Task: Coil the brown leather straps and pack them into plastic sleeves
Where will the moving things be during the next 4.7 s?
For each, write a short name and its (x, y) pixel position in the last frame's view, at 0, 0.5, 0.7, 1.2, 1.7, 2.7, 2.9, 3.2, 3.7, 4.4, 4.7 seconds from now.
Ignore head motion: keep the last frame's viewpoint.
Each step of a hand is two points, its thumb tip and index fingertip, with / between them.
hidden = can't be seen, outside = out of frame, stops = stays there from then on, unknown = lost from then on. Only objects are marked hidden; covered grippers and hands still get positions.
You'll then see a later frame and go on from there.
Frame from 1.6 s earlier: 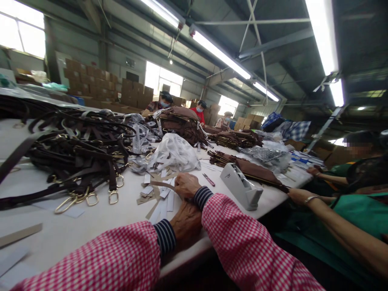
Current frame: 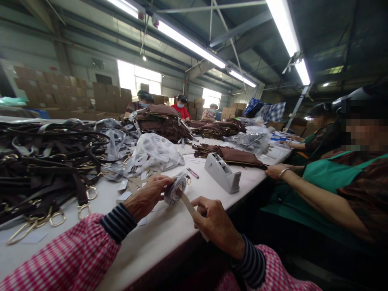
coiled brown strap in plastic sleeve: (176, 189) (178, 190) (179, 190) (177, 190) (182, 196) (175, 192) (177, 193) (181, 194) (178, 193) (174, 187) (171, 192)
cardboard strip: (192, 213) (189, 203) (184, 195) (185, 196) (182, 191) (178, 191) (179, 193) (182, 196) (182, 192) (181, 186) (176, 186)
left hand: (179, 177)/(176, 186) (180, 178)/(179, 187) (182, 180)/(179, 189) (185, 181)/(180, 192) (188, 200)/(183, 202) unknown
right hand: (195, 213)/(188, 211) (186, 193)/(186, 191) (184, 191)/(187, 190) (196, 194)/(192, 190) (188, 204)/(185, 207) (185, 204)/(184, 197) (184, 204)/(183, 197) (184, 200)/(184, 198) (187, 201)/(188, 198) (188, 196)/(178, 179) (185, 195)/(177, 174)

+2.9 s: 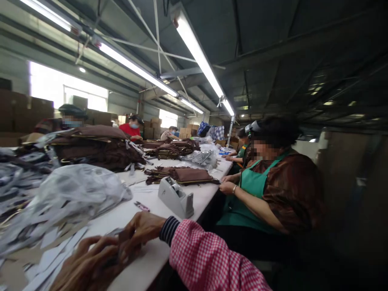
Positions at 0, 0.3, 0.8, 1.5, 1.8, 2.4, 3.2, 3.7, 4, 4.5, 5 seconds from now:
coiled brown strap in plastic sleeve: (112, 247) (116, 247) (112, 247) (105, 242) (97, 252) (110, 231) (110, 237) (103, 237) (111, 232) (113, 231) (114, 244)
cardboard strip: (115, 247) (119, 250) (118, 245) (116, 236) (107, 239) (117, 230) (115, 236) (109, 227) (117, 225) (118, 225) (124, 228)
piece of clear tape: hidden hidden hidden hidden hidden hidden (189, 194) (192, 204) (178, 213) (121, 231) hidden
left hand: (114, 266)/(121, 253) (122, 261)/(126, 260) (120, 261)/(125, 253) (112, 235)/(103, 249) (106, 231)/(101, 243) (116, 231)/(109, 240) (114, 239)/(107, 244) (105, 226)/(103, 240) (111, 226)/(109, 241) (114, 228)/(107, 245) (116, 229)/(111, 247)
right hand: (122, 261)/(121, 251) (121, 256)/(122, 251) (128, 254)/(128, 250) (128, 247)/(112, 227) (123, 247)/(110, 220) (196, 194)/(193, 195) (187, 191)/(189, 192) (191, 202)/(197, 206) (177, 214)/(183, 219) (120, 231)/(130, 240) (119, 237)/(126, 246)

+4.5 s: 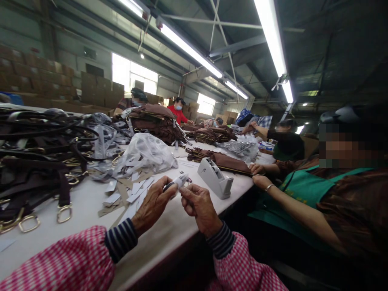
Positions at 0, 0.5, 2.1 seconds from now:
coiled brown strap in plastic sleeve: (176, 186) (176, 195) (174, 205)
left hand: (178, 184)/(172, 193) (178, 185)/(174, 196) (178, 200)/(180, 194)
right hand: (182, 187)/(186, 196) (181, 191)/(183, 200) (175, 189)/(174, 189)

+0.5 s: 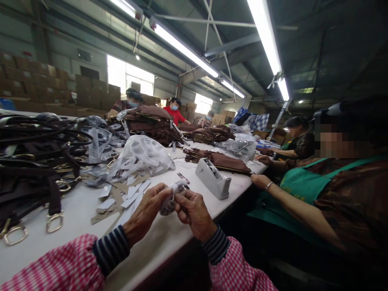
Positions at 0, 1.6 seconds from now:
coiled brown strap in plastic sleeve: (172, 198) (170, 209)
left hand: (173, 188)/(169, 200) (174, 204)/(176, 197)
right hand: (176, 194)/(179, 203) (171, 192)/(171, 191)

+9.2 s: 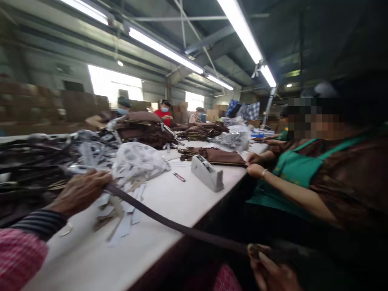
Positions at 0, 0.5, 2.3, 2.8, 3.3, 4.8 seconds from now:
long brown strap with plastic sleeve: (173, 226) (141, 205) (165, 200) (167, 205) (167, 199) (190, 183)
left hand: (107, 184)/(100, 192) (127, 218)/(135, 218) (144, 253)/(146, 248) (124, 163)/(130, 164) (137, 156)/(140, 155) (181, 191)/(184, 202)
right hand: (251, 240)/(242, 238) (144, 209)/(143, 208) (151, 170)/(152, 172) unknown

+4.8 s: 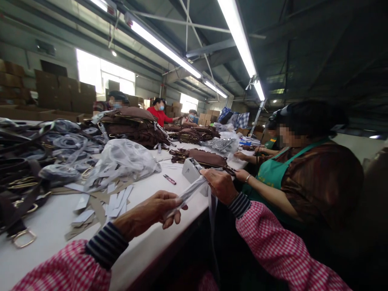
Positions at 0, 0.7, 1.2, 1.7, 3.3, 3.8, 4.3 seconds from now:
long brown strap with plastic sleeve: (193, 191) (188, 192) (194, 194) (186, 198) (197, 200) (182, 196) (176, 193)
left hand: (184, 198)/(185, 210) (188, 194)/(186, 207) (188, 198)/(192, 209) (193, 197)/(197, 202) (197, 207)/(191, 221) (187, 179)/(189, 193) (175, 188)/(172, 194)
right hand: (205, 178)/(199, 174) (199, 185)/(192, 178) (207, 179)/(199, 176) (185, 198)/(176, 207) (203, 192)/(202, 197) (195, 189)/(181, 203) (187, 208)/(187, 204)

